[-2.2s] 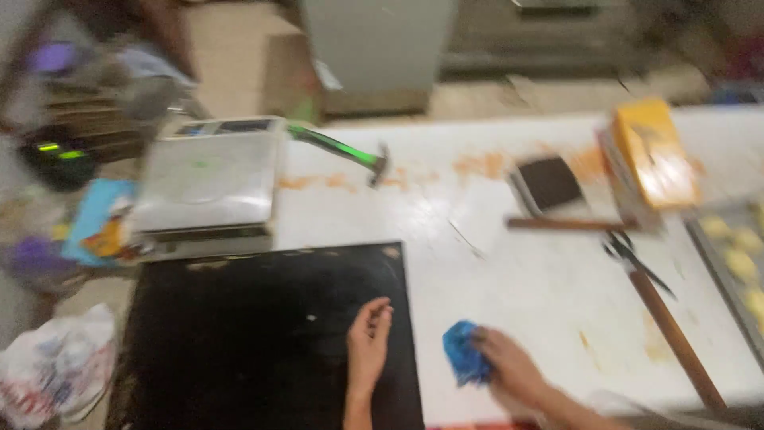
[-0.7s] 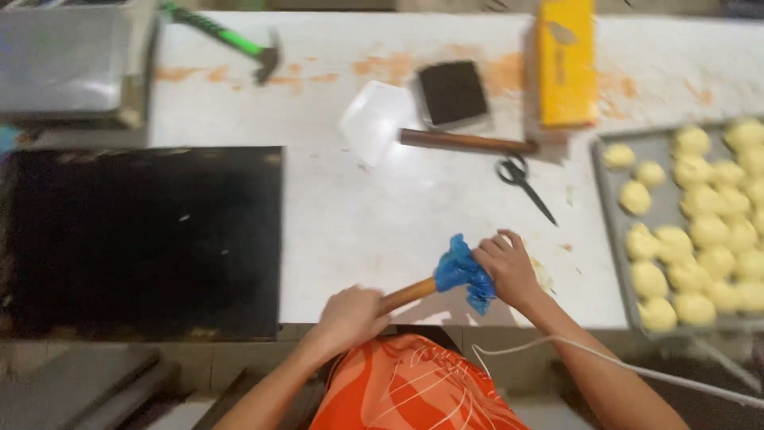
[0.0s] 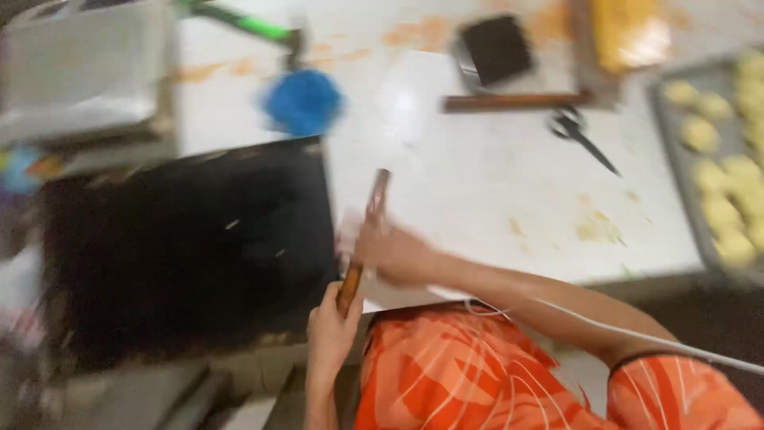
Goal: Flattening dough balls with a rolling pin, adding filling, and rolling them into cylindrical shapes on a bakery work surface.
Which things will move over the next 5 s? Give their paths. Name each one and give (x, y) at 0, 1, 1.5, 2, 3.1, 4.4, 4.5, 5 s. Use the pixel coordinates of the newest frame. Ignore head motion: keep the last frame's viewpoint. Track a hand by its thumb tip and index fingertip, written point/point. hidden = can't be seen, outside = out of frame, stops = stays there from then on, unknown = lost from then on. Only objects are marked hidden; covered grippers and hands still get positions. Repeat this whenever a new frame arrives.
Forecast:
wooden rolling pin: (364, 242) (613, 221) (613, 221) (613, 221) (598, 206) (466, 177) (464, 176) (470, 261)
yellow dough piece: (743, 177) outside outside (470, 234) (474, 235) (464, 218) stops
left hand: (360, 296)/(353, 297) (537, 206)/(532, 181) (521, 223)/(500, 200) (468, 234)/(460, 225) (517, 267)/(505, 228) (445, 189)/(431, 168) (445, 184)/(430, 167) (442, 260)/(421, 234)
right hand: (373, 253)/(345, 255) (748, 196)/outside outside (464, 248)/(472, 226) (596, 239)/(612, 227) (493, 187)/(488, 161) (491, 181)/(492, 160) (486, 259)/(489, 229)

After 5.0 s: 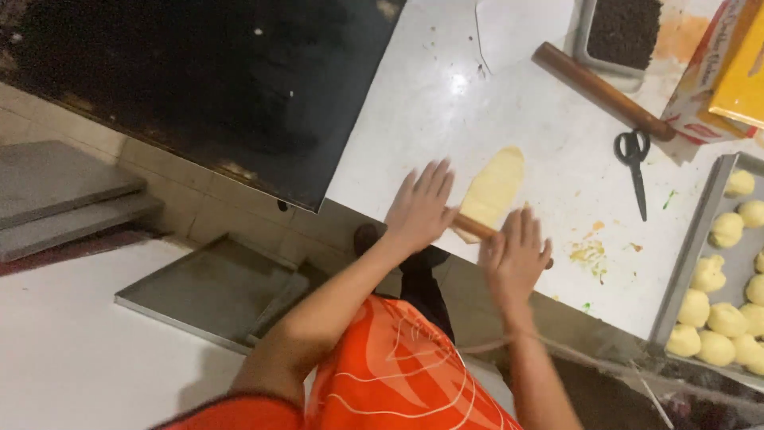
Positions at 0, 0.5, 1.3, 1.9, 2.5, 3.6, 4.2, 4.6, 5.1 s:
wooden rolling pin: (477, 229) (589, 238) (598, 234) stops
yellow dough piece: (491, 193) (491, 193) (495, 217) (415, 124) (397, 141) (393, 153) (396, 145) stops
left hand: (458, 210)/(452, 176) (508, 241)/(504, 202) (504, 194)/(504, 199) (386, 134)/(388, 133) (374, 199)/(383, 181) (394, 115)/(391, 107) (405, 108)/(401, 107) (402, 112)/(408, 101) (426, 165)/(426, 118)
right hand: (496, 234)/(514, 211) (577, 275)/(588, 263) (525, 206)/(517, 215) (427, 153)/(428, 148) (366, 202)/(378, 171) (419, 138)/(434, 126) (420, 113)/(426, 114) (423, 122)/(431, 104) (496, 184)/(502, 168)

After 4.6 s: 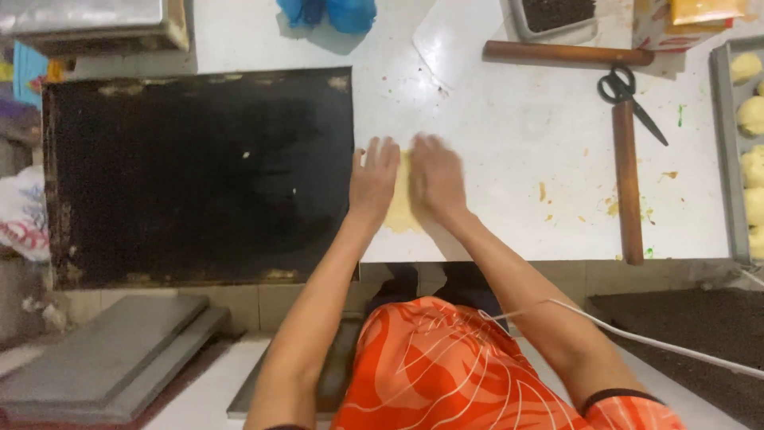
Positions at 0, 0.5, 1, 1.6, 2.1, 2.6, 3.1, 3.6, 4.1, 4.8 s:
wooden rolling pin: (628, 182) (628, 182) (628, 182) (628, 182) (628, 182) (628, 182) (628, 182) (628, 182) (628, 171) (528, 190)
yellow dough piece: (756, 205) (756, 205) (756, 205) outside outside (486, 214) (491, 218) (505, 189) stops
yellow dough piece: outside outside outside outside outside (565, 202) (566, 208) (561, 204) (548, 196) (550, 191)
left hand: (395, 162)/(396, 150) (436, 196)/(418, 157) (547, 190)/(539, 163) (762, 212)/outside outside (506, 225)/(485, 203) (497, 222)/(480, 212) (559, 216)/(544, 200) (577, 242)/(565, 202) (500, 178)/(490, 147)
right hand: (416, 161)/(416, 142) (506, 192)/(505, 171) outside outside outside (559, 207)/(566, 189) (521, 204)/(505, 201) (593, 202)/(585, 192) (624, 212)/(663, 193) (576, 174)/(578, 149)

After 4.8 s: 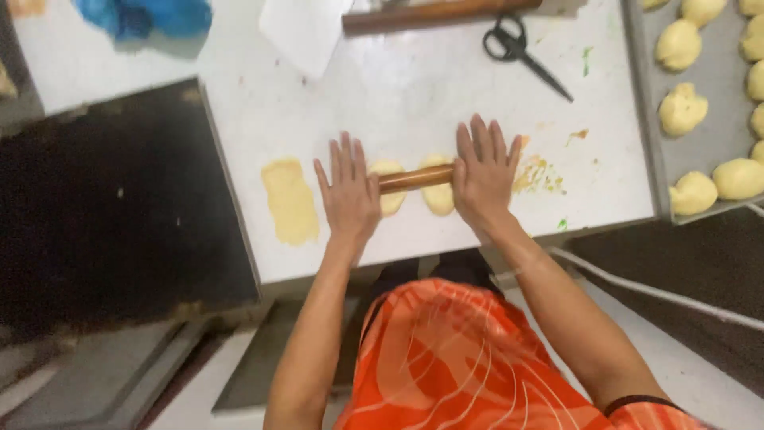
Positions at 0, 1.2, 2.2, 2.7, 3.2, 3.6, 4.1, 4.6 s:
wooden rolling pin: (417, 179) (426, 177) (414, 186) (420, 171) (427, 115) (510, 91) (519, 102) (519, 102)
yellow dough piece: (387, 188) (387, 188) (387, 188) (387, 188) (387, 188) (394, 170) (386, 195) (358, 257)
left hand: (376, 175)/(359, 142) (384, 170)/(354, 139) (368, 164)/(332, 135) (368, 146)/(344, 118) (378, 93)/(344, 70) (379, 150)/(371, 130) (381, 159)/(382, 157) (338, 250)/(336, 244)
right hand: (456, 159)/(458, 128) (468, 159)/(469, 137) (443, 170)/(452, 137) (461, 148)/(462, 119) (447, 116)/(452, 77) (518, 140)/(522, 100) (401, 147)/(398, 127) (376, 252)/(377, 237)

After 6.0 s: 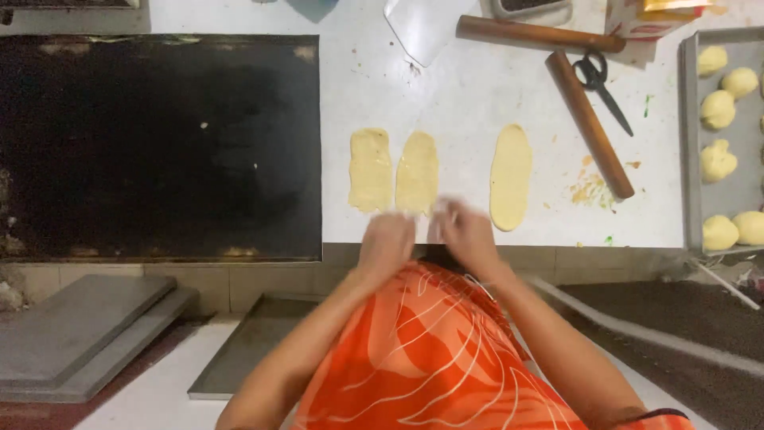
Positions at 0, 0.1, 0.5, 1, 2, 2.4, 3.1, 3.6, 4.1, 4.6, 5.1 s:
yellow dough piece: (510, 177) (510, 177) (510, 177) (510, 177) (547, 220) (501, 166) (465, 179) (466, 181) stops
left hand: (413, 235)/(407, 230) (404, 176)/(406, 161) (404, 140)/(399, 135) (440, 164)/(418, 134) (539, 213)/(537, 206) (481, 175)/(480, 174) (457, 254)/(463, 231) (464, 144)/(459, 143) (508, 180)/(491, 145) (571, 192)/(575, 171) (627, 191)/(619, 177)
right hand: (438, 215)/(442, 209) (447, 166)/(451, 154) (436, 145)/(443, 139) (491, 140)/(501, 115) (572, 217)/(570, 214) (535, 179)/(529, 179) (470, 257)/(466, 228) (477, 147)/(482, 144) (571, 188)/(573, 172) (760, 143)/outside outside

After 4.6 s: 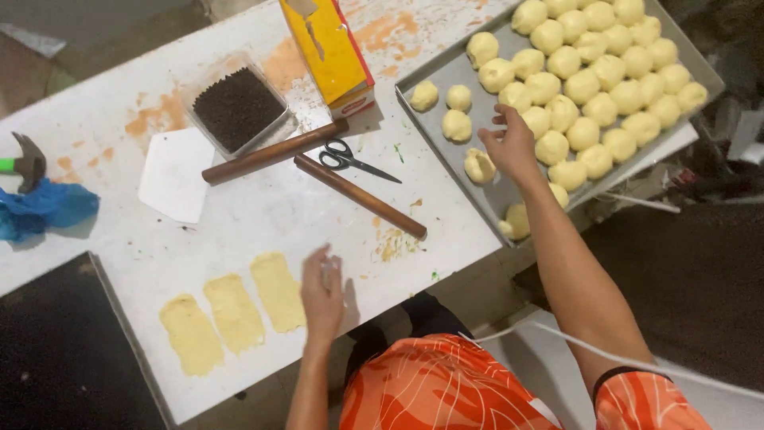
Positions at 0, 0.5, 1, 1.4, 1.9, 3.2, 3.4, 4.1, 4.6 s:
black scissors: (352, 161) (352, 161) (352, 161) (352, 161) (351, 156) (343, 140) stops
yellow dough ball: (456, 125) (456, 125) (459, 130) (483, 107) (454, 215) (485, 188) (478, 195) (517, 255) (516, 274)
left hand: (336, 267)/(330, 247) (372, 245)/(368, 232) (408, 222)/(406, 207) (398, 208)/(388, 198) (372, 164)/(374, 151) (411, 240)/(380, 223) (485, 265)/(465, 233) (430, 224)/(399, 199) (438, 303)/(414, 270)
right hand: (482, 134)/(498, 109) (488, 54)/(507, 26) (472, 138)/(450, 124) (503, 105)/(471, 92) (455, 228)/(442, 201) (485, 190)/(481, 169) (479, 198)/(475, 177) (520, 255)/(518, 233) (518, 274)/(516, 252)

